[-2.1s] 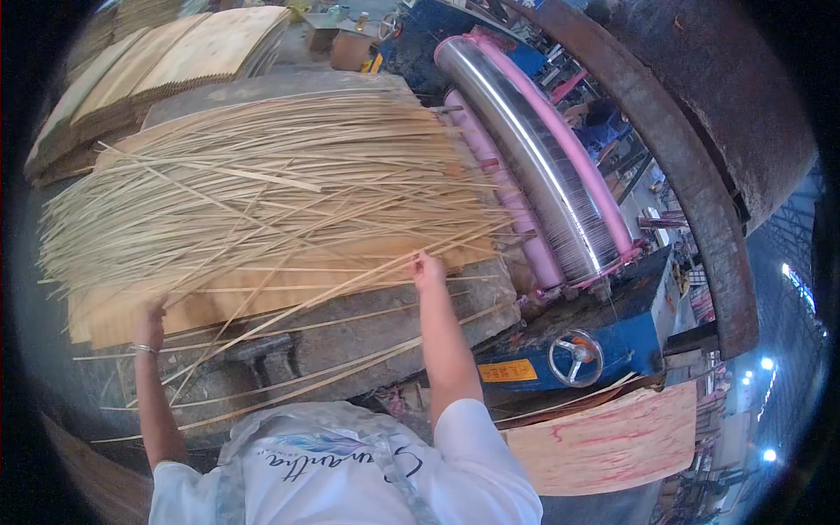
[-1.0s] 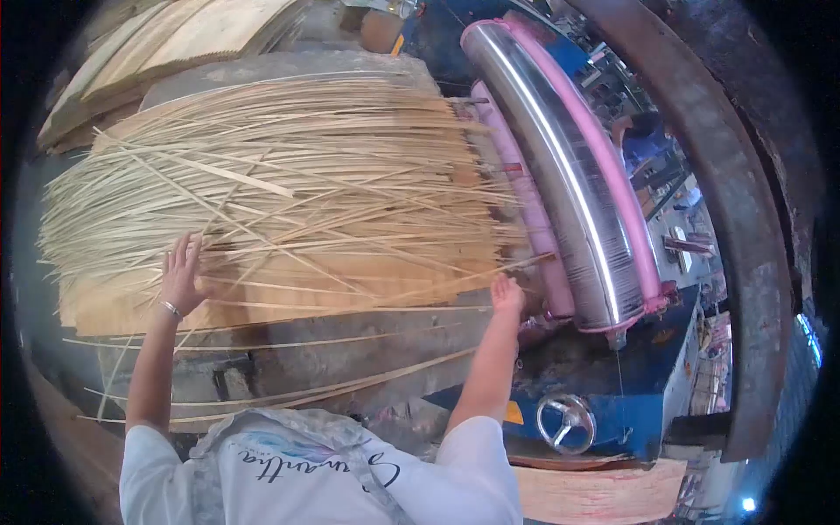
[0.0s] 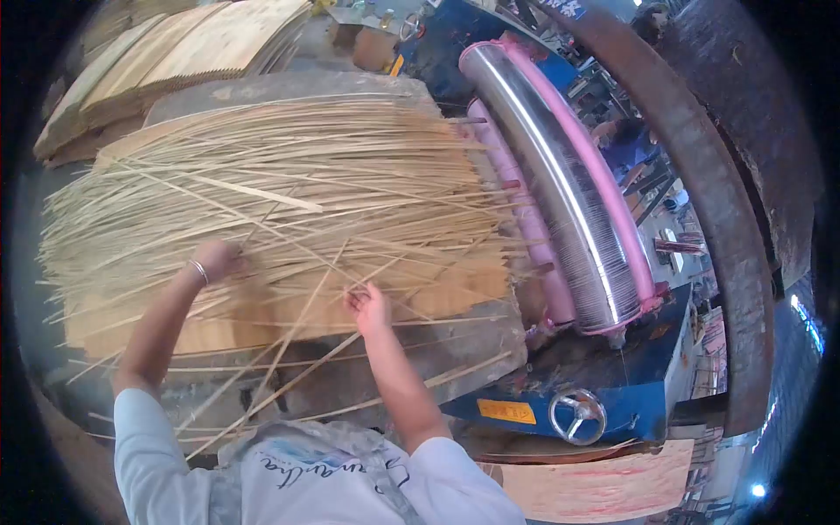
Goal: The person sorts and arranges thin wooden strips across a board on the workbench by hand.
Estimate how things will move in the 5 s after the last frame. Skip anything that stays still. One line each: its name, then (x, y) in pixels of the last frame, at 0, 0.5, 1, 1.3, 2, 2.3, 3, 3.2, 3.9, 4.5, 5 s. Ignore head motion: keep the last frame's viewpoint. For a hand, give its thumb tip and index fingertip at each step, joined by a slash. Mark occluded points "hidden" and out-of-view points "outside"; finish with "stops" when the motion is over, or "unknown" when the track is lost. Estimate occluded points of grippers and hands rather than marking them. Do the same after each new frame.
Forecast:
long thin wooden strip: (239, 215) (239, 215) (239, 215) (239, 215) (239, 215) (239, 215) (239, 215) (239, 215) (239, 215) (239, 215) (351, 201)
thin wooden strip: (289, 335) (289, 335) (289, 335) (289, 335) (289, 335) (289, 335) (298, 319) (294, 309) hidden hidden hidden
left hand: (248, 264)/(238, 261) (291, 256)/(281, 247) (274, 247)/(268, 228) (283, 247)/(279, 231) (280, 239)/(277, 209) (258, 244)/(262, 217) (147, 214)/(149, 211) (164, 237)/(166, 227) (294, 268)/(304, 256) (356, 228)/(356, 221) (413, 241)/(413, 201)
right hand: (369, 281)/(358, 285) (429, 269)/(413, 270) (395, 266)/(385, 270) (372, 246)/(366, 254) (440, 259)/(429, 261) (395, 255)/(381, 261) (326, 283)/(310, 286) (338, 274)/(325, 274) (338, 272)/(314, 275) (396, 267)/(379, 269) (477, 262)/(467, 261)

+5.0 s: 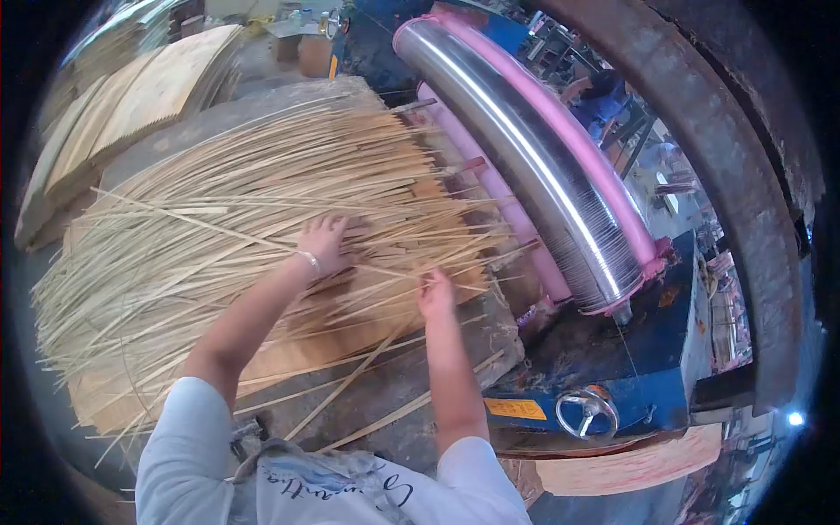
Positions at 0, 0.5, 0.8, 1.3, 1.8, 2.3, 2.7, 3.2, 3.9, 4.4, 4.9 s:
long thin wooden strip: (262, 241) (247, 274) (250, 265) (292, 263) (269, 296) (298, 286) stops
left hand: (356, 260)/(347, 215) (266, 282)/(259, 266) (275, 273)/(266, 266) (285, 278)/(282, 267) (230, 294)/(232, 278) (272, 265)/(273, 259) (268, 272)/(265, 270) (259, 305)/(258, 288) (259, 347)/(252, 295) (262, 353)/(249, 295) (251, 335)/(244, 301)
right hand: (439, 264)/(427, 265) (372, 276)/(360, 285) (384, 272)/(374, 278) (377, 289)/(362, 292) (340, 298)/(325, 300) (447, 280)/(442, 281) (403, 293)/(398, 294) (444, 290)/(443, 295) (491, 282)/(495, 284) (458, 313)/(456, 312) (407, 327)/(404, 328)

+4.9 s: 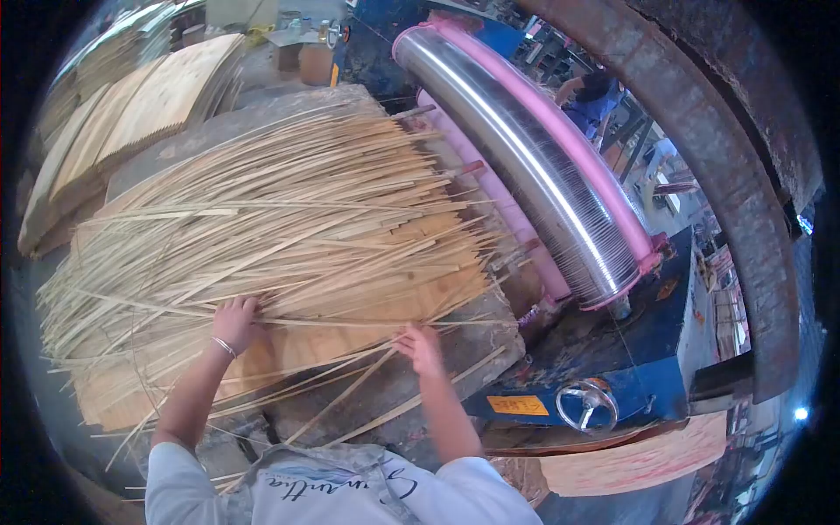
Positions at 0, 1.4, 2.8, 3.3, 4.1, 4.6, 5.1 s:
left hand: (260, 332)/(253, 300) (319, 233)/(319, 229) (302, 237)/(295, 235) (294, 237)/(288, 223) (303, 250)/(295, 244) (311, 268)/(298, 249) (313, 225)/(303, 227)
right hand: (410, 323)/(407, 324) (507, 276)/(504, 274) (346, 278)/(339, 284) (385, 269)/(381, 277) (472, 259)/(465, 263) (344, 279)/(342, 283) (392, 278)/(389, 281)

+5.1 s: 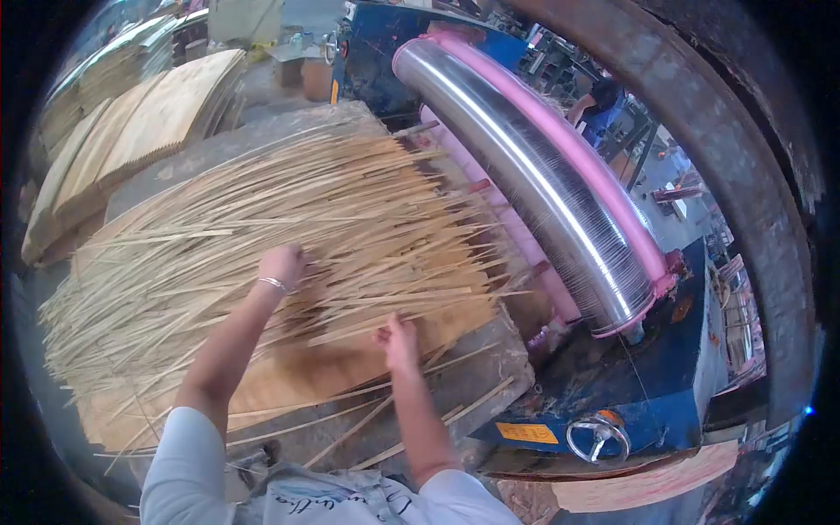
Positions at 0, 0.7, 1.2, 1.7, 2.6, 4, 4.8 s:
left hand: (309, 258)/(298, 259) (281, 271)/(277, 265) (316, 256)/(314, 252) (293, 255)/(292, 249) (255, 315)/(238, 280) (271, 299)/(262, 288) (264, 302)/(262, 282)
right hand: (393, 312)/(391, 314) (370, 324)/(364, 325) (363, 305)/(361, 308) (473, 287)/(468, 290) (326, 315)/(325, 322) (337, 317)/(333, 326) (436, 312)/(466, 310)

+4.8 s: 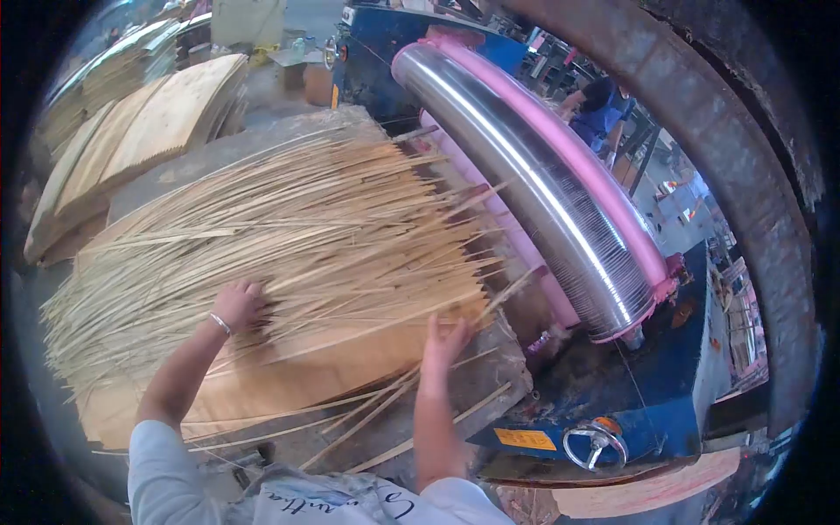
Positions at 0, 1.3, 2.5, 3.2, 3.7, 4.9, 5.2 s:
thin wooden strip: hidden hidden (356, 331) (377, 337) (375, 340) hidden hidden
left hand: (260, 305)/(258, 286) (320, 273)/(314, 270) (273, 274)/(272, 271) (305, 296)/(296, 255) (254, 339)/(250, 301) (279, 285)/(273, 281) (275, 306)/(270, 281)
right hand: (431, 317)/(461, 315) (490, 300)/(484, 304) (368, 332)/(363, 341) (458, 300)/(455, 308) (488, 291)/(484, 295) (509, 279)/(502, 283) (469, 319)/(480, 323)

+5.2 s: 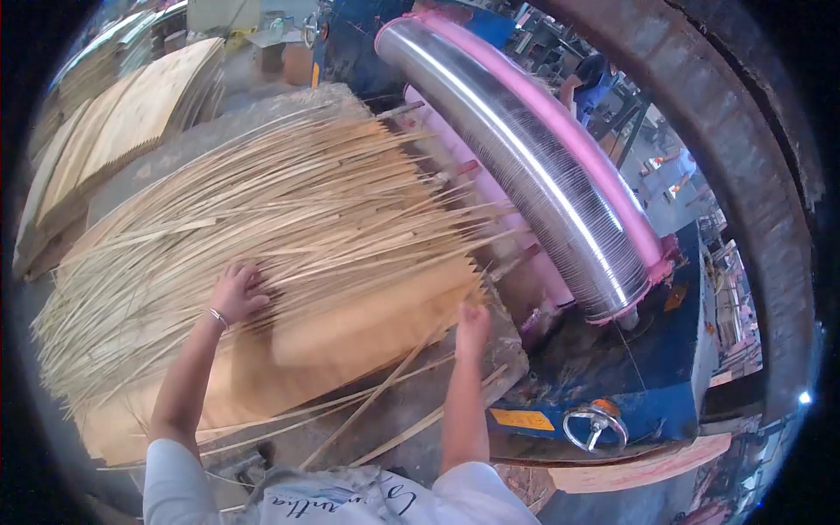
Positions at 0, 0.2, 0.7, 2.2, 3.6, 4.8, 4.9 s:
thin wooden strip: (367, 403) (367, 403) (358, 466) (407, 341) hidden hidden hidden
left hand: (263, 301)/(256, 275) (247, 311)/(238, 281) (249, 311)/(237, 281) (248, 351)/(235, 292) (291, 252)/(280, 254) (376, 206)/(380, 193) (373, 206)/(381, 186)
right hand: (465, 303)/(475, 306) (408, 349)/(424, 353) (472, 401)/(472, 403) (507, 292)/(502, 288) (462, 256)/(456, 259) (360, 267)/(357, 275) (399, 267)/(398, 268)

